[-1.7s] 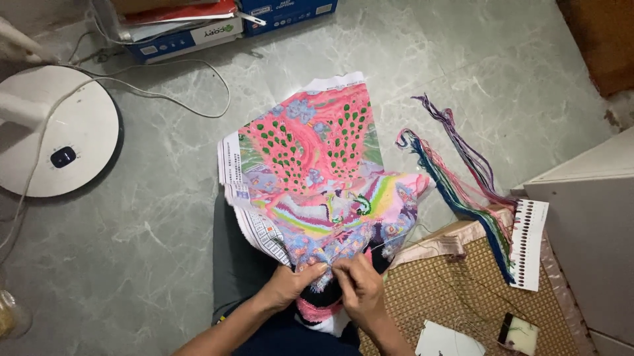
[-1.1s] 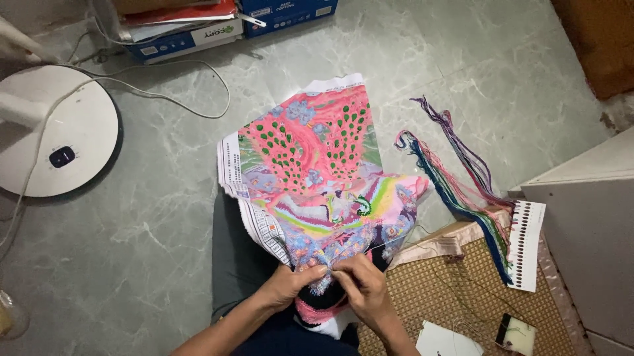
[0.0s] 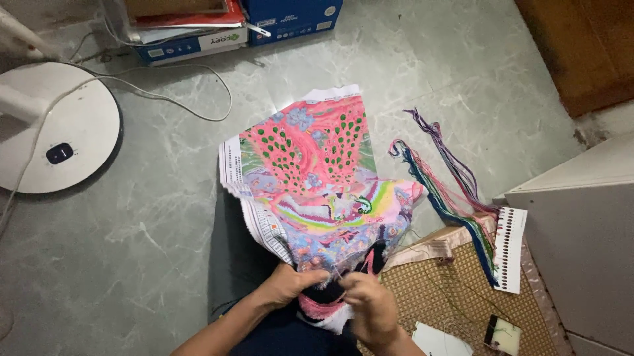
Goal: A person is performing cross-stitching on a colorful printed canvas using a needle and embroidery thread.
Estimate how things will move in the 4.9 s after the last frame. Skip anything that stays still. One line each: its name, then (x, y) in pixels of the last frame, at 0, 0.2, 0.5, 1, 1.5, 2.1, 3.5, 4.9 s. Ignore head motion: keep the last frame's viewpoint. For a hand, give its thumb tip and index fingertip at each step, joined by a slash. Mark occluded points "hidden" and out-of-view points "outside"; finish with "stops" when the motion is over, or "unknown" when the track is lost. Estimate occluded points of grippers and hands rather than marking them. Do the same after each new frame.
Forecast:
colorful printed cross-stitch canvas: (316, 201) (317, 201) (318, 199) (316, 201) (320, 195) (320, 196) (316, 196) (299, 188)
needle with pale embroidery thread: (340, 280) (479, 330) (547, 350) (400, 313) (334, 266) (330, 265) (329, 265) hidden
left hand: (322, 277)/(324, 253) (319, 275)/(322, 248) (323, 278)/(328, 251) (322, 275)/(324, 244) (320, 273)/(317, 262) (320, 274)/(321, 255) (317, 270)/(319, 262) (219, 261)/(215, 253)
right hand: (351, 294)/(353, 293) (488, 325)/(481, 348) (522, 343)/(526, 350) (427, 316)/(424, 324) (342, 276)/(338, 261) (338, 273)/(333, 262) (333, 268)/(330, 266) (402, 340)/(408, 345)

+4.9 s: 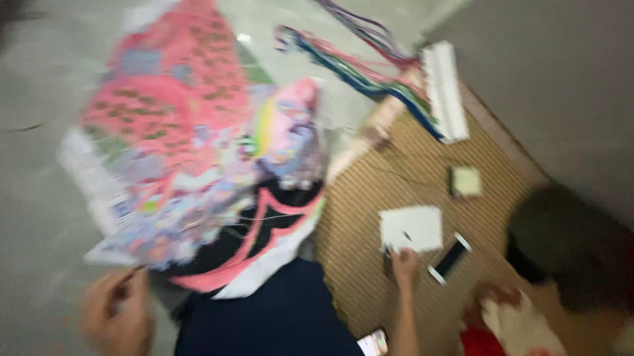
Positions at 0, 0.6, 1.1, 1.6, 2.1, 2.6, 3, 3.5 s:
colorful printed cross-stitch canvas: (203, 163) (229, 171) (227, 167) stops
small black thread snips: (388, 262) (367, 243) (340, 220) (235, 225) (224, 221) (219, 220) (221, 222) (223, 228)
left hand: (144, 280)/(134, 275) (222, 249)/(204, 245) (207, 239)/(201, 244) (204, 235)/(203, 230) (203, 230)/(201, 223) (207, 229)/(204, 224) (202, 227)/(202, 224) (202, 231)/(203, 233)

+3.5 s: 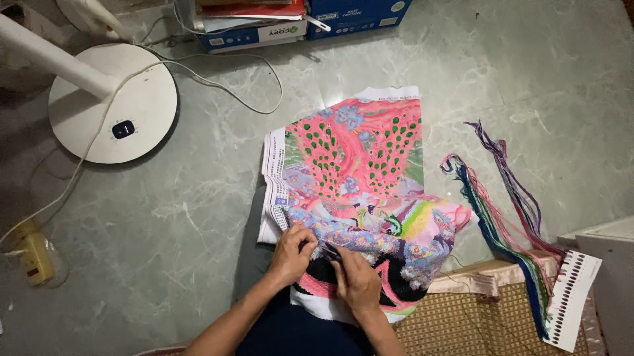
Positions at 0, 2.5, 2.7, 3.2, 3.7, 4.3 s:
needle with pale embroidery thread: hidden hidden (471, 324) (338, 254) (337, 254) (336, 263)
left hand: (312, 245)/(312, 246) (319, 237)/(324, 239) (326, 260)/(335, 243) (331, 271)/(333, 244) (332, 271)/(334, 245) (337, 275)/(339, 249)

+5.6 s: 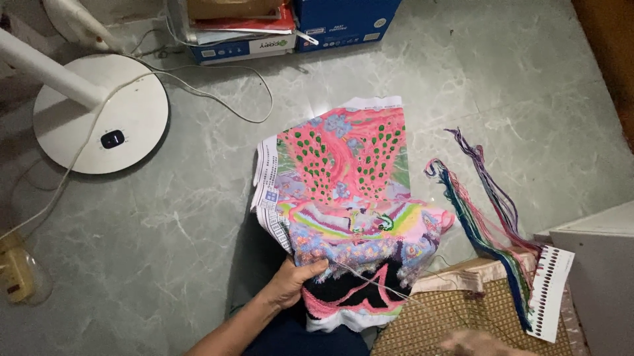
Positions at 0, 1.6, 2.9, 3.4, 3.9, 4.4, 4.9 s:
needle with pale embroidery thread: (443, 341) (538, 334) (336, 265) stops
right hand: (454, 346)/(442, 346) (519, 348)/(546, 333) (347, 277)/(340, 264) (342, 274)/(340, 263) (345, 275)/(341, 264) (342, 271)/(339, 261) (341, 269)/(340, 264)

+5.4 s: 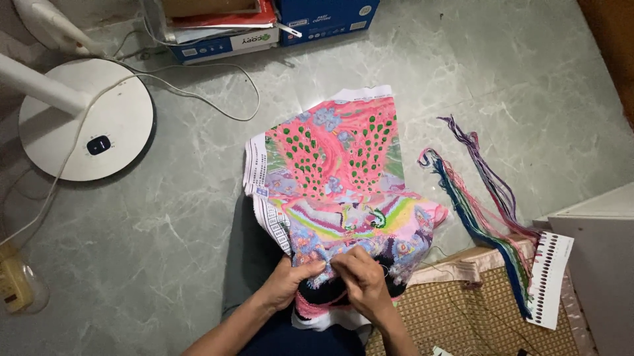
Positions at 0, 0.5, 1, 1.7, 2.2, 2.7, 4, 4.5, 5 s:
needle with pale embroidery thread: (331, 261) (331, 260) (331, 261) (333, 256) (333, 256) (332, 261) (332, 317) (389, 329) (437, 340)
right hand: (336, 268)/(331, 262) (336, 268)/(333, 264) (337, 267)/(333, 265) (339, 265)/(334, 256) (338, 266)/(334, 260) (338, 266)/(337, 258) (335, 335)/(338, 342) unknown

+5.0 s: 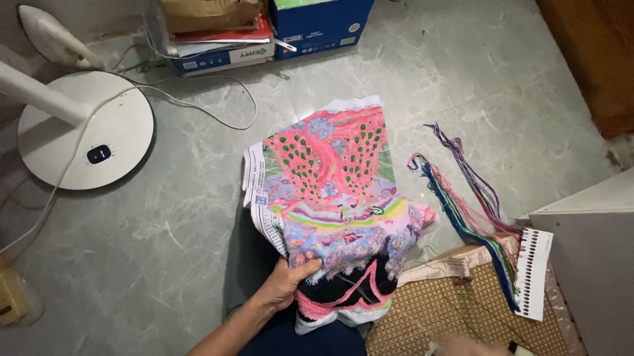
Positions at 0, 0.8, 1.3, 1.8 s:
needle with pale embroidery thread: (432, 342) (327, 262) stops
right hand: (430, 329)/(425, 331) (336, 273)/(330, 258) stops

